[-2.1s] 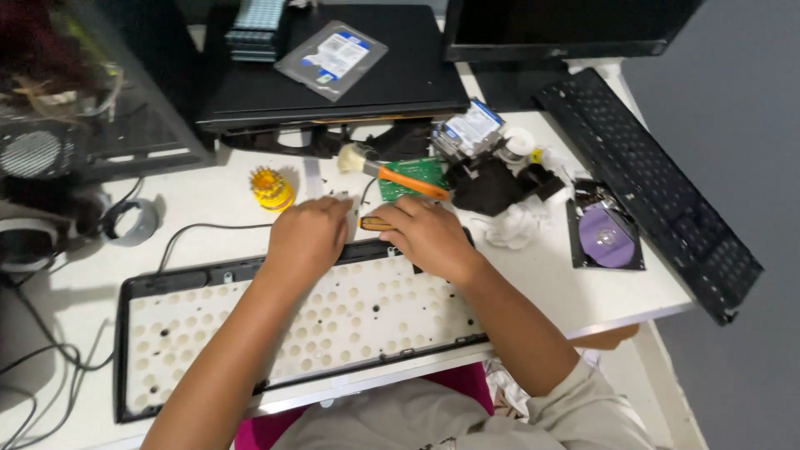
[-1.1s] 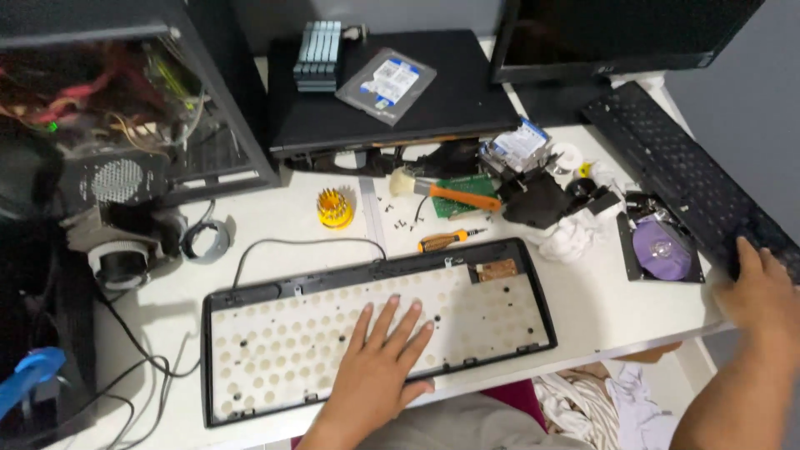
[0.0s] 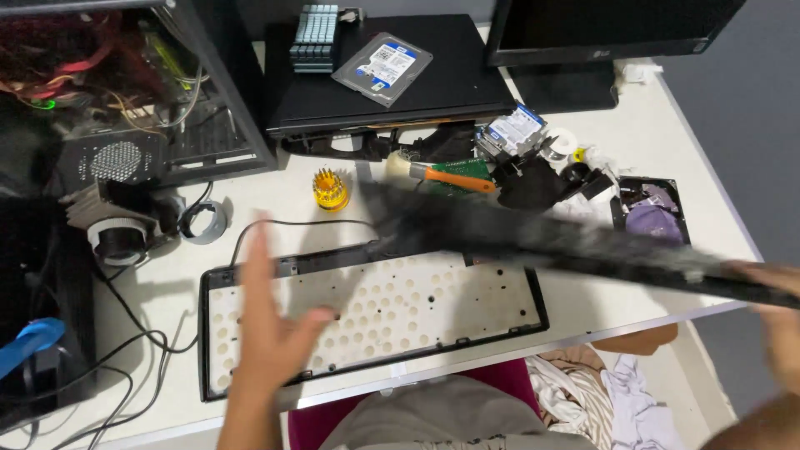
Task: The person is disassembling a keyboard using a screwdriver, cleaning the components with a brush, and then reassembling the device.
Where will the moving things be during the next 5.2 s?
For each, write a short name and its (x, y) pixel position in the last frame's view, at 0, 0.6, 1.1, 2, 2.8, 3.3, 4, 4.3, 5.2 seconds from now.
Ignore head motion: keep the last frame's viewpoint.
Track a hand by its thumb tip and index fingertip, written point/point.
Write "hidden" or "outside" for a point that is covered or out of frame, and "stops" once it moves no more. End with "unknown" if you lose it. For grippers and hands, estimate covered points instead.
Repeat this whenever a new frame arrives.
black and silver keyboard top with keys: (588, 247) (368, 298) (441, 135) (480, 188) (389, 300) (379, 305) (375, 332) (377, 301) (377, 302)
left hand: (331, 312)/(262, 228) (191, 368)/(214, 374) (332, 366)/(344, 296) (230, 335)/(235, 290) (176, 350)/(186, 315) (234, 326)/(223, 334) (218, 353)/(171, 349) (231, 318)/(190, 310) (228, 321)/(195, 310)
right hand: (765, 293)/(734, 271) (478, 247)/(466, 236) (536, 192)/(523, 190) (743, 214)/(674, 195) (592, 269)/(584, 240) (533, 274)/(536, 256) (533, 293)/(534, 286) (534, 270)/(534, 254) (538, 274)/(534, 247)

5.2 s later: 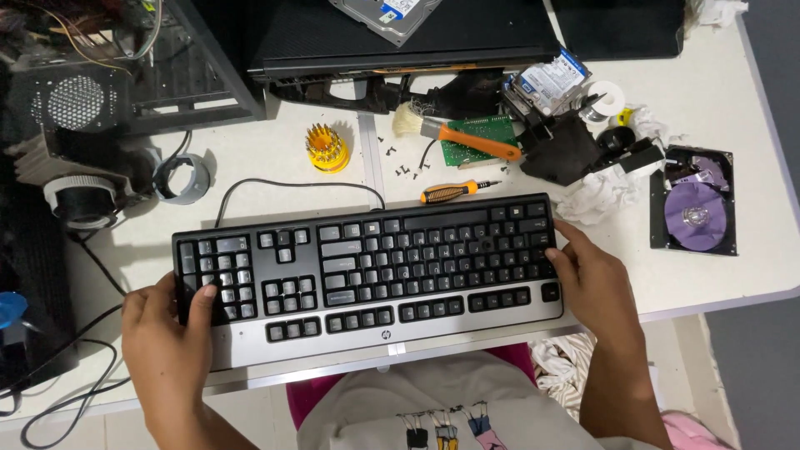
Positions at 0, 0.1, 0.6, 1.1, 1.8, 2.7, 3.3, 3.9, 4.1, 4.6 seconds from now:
black and silver keyboard top with keys: (370, 280) (373, 282) (373, 284) (382, 296) (393, 287) (381, 296) (378, 295) (382, 293) (379, 312) (381, 327)
keyboard base with white membrane: hidden hidden hidden hidden hidden hidden hidden (378, 275) (375, 301) (377, 314)
left hand: (207, 289)/(171, 274) (208, 287)/(177, 273) (198, 292)/(176, 264) (177, 311)/(192, 307) (172, 298)/(187, 306) (185, 278)/(208, 287) (178, 280)/(186, 306) (114, 377)/(135, 305) (110, 395)/(135, 332) (101, 413)/(128, 357)
right hand: (553, 253)/(553, 222) (552, 254)/(550, 223) (553, 252)/(552, 215) (552, 245)/(550, 215) (581, 229)/(577, 257) (584, 222)/(570, 257) (575, 226)/(577, 259) (656, 239)/(624, 206) (656, 258)/(622, 230) (663, 275)/(621, 238)

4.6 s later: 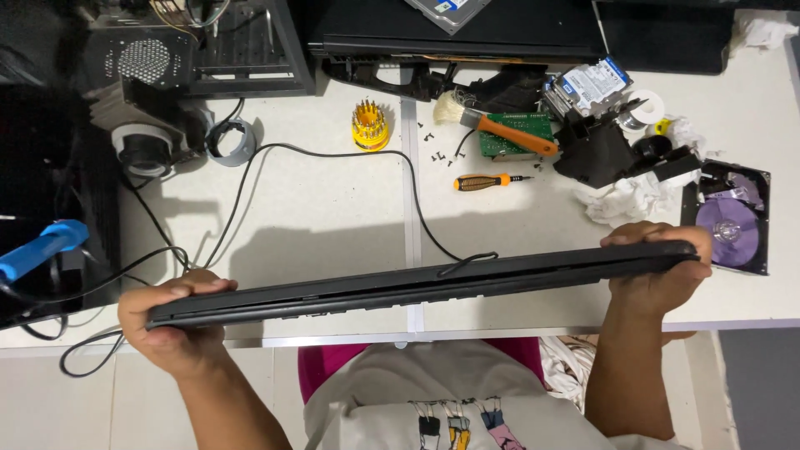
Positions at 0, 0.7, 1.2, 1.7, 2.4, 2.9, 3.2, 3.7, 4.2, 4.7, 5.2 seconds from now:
black and silver keyboard top with keys: (419, 294) (426, 284) (394, 267) (405, 272) (409, 278) (419, 302) (418, 299) (418, 298) (429, 287) (423, 258) (423, 266)
keyboard base with white membrane: (419, 278) (426, 269) (387, 250) (398, 252) (404, 262) (417, 285) (414, 282) (412, 282) (428, 274) (421, 238) (419, 240)
left hand: (154, 338)/(177, 294) (173, 329)/(182, 289) (154, 304)/(161, 266) (209, 263)/(208, 260) (196, 262)/(177, 275) (173, 333)/(179, 299) (176, 345)/(185, 297) (170, 357)/(187, 295) (176, 373)/(149, 276) (379, 275)/(349, 238) (374, 280)/(324, 240)
right hand: (701, 273)/(658, 238) (497, 286)/(530, 244) (659, 300)/(679, 271) (599, 315)/(587, 312) (691, 275)/(661, 235) (702, 278)/(664, 242) (696, 276)/(662, 248) (625, 295)/(661, 238) (498, 296)/(525, 252) (487, 265)/(514, 218) (476, 261)/(529, 233)

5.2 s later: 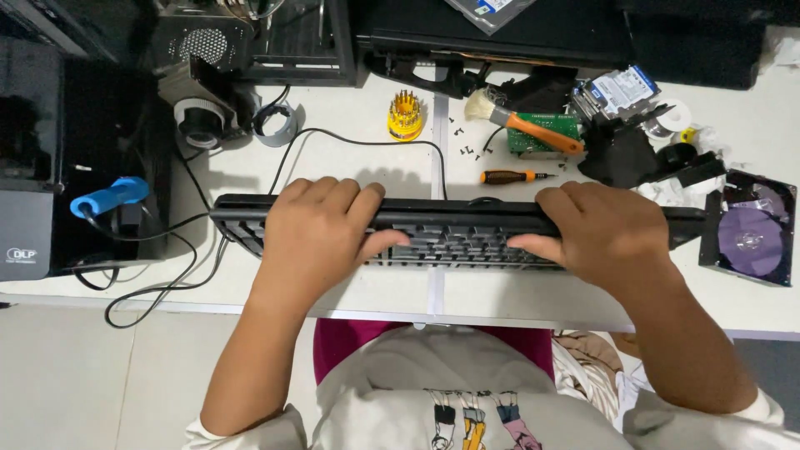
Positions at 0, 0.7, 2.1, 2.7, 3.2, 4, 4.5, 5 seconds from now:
black and silver keyboard top with keys: (456, 234) (432, 243) (402, 113) (342, 88) (470, 203) (438, 247) (435, 247) (445, 226)
keyboard base with white membrane: (456, 206) (431, 187) (429, 265) (429, 265) (429, 265) (443, 197) (449, 169) (459, 179)
left hand: (413, 239)/(368, 201) (390, 198)/(375, 182) (283, 34)/(281, 68) (320, 177)/(301, 133) (238, 193)/(206, 137) (285, 238)/(265, 209) (294, 206)/(264, 188) (245, 217)/(224, 192)
right hand: (505, 237)/(558, 211) (479, 205)/(493, 185) (743, 260)/(785, 183) (613, 175)/(615, 152) (682, 179)/(674, 163) (601, 211)/(597, 187) (581, 206)/(607, 204) (701, 221)/(675, 201)

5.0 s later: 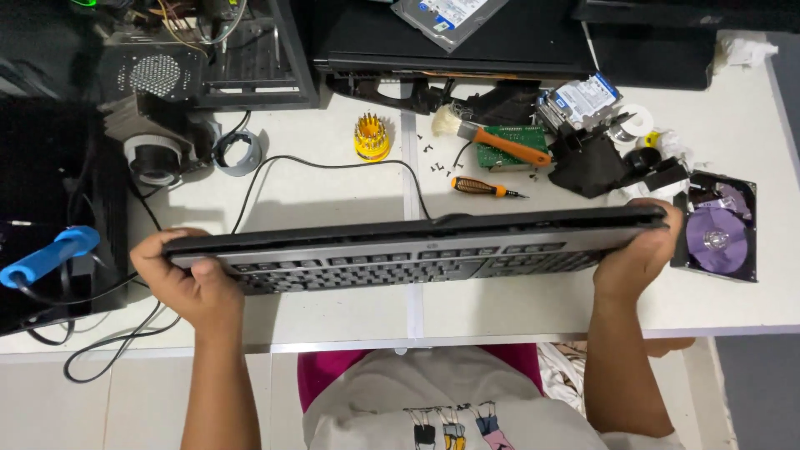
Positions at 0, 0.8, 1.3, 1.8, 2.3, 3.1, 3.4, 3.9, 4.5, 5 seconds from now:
black and silver keyboard top with keys: (415, 256) (424, 310) (416, 311) (411, 304) (419, 284) (433, 288) (401, 280) (387, 280) (390, 275) (434, 267)
keyboard base with white membrane: (415, 228) (429, 281) (434, 286) (426, 279) (424, 267) (429, 274) (364, 280) (332, 287) (343, 280) (418, 262)
left hand: (201, 267)/(179, 238) (217, 354)/(194, 303) (213, 349)/(189, 299) (207, 339)/(170, 291) (377, 307)/(346, 251) (440, 297)/(400, 283) (304, 302)/(264, 268) (185, 293)/(214, 265) (245, 291)/(246, 286) (243, 282)/(243, 284)
right hand: (666, 233)/(642, 210) (656, 306)/(646, 262) (668, 303)/(643, 255) (658, 277)/(641, 253) (655, 264)/(643, 245) (496, 293)/(529, 262) (500, 282)/(530, 253) (521, 283)/(546, 266) (499, 278)/(532, 250) (662, 272)/(626, 219)

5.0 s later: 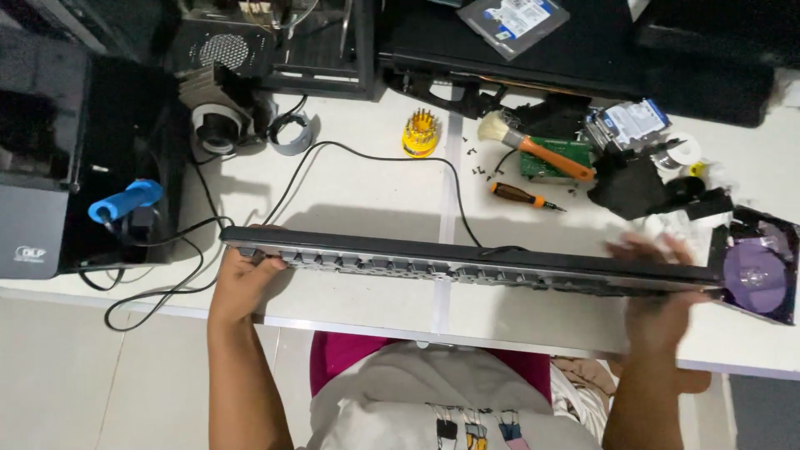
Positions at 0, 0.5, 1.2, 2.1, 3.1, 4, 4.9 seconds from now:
black and silver keyboard top with keys: (469, 266) (455, 261) (445, 282) (448, 272) stops
left hand: (282, 257)/(281, 260) (269, 244)/(277, 232) (294, 254)/(274, 255) (468, 336)/(468, 256) (472, 341)/(469, 264) (459, 295)/(468, 255) (477, 298)/(456, 223)
right hand: (700, 298)/(665, 243) (668, 279)/(628, 280) (606, 280)/(623, 277) (443, 336)/(468, 256) (451, 320)/(464, 261) (453, 307)/(465, 252) (505, 277)/(531, 226)

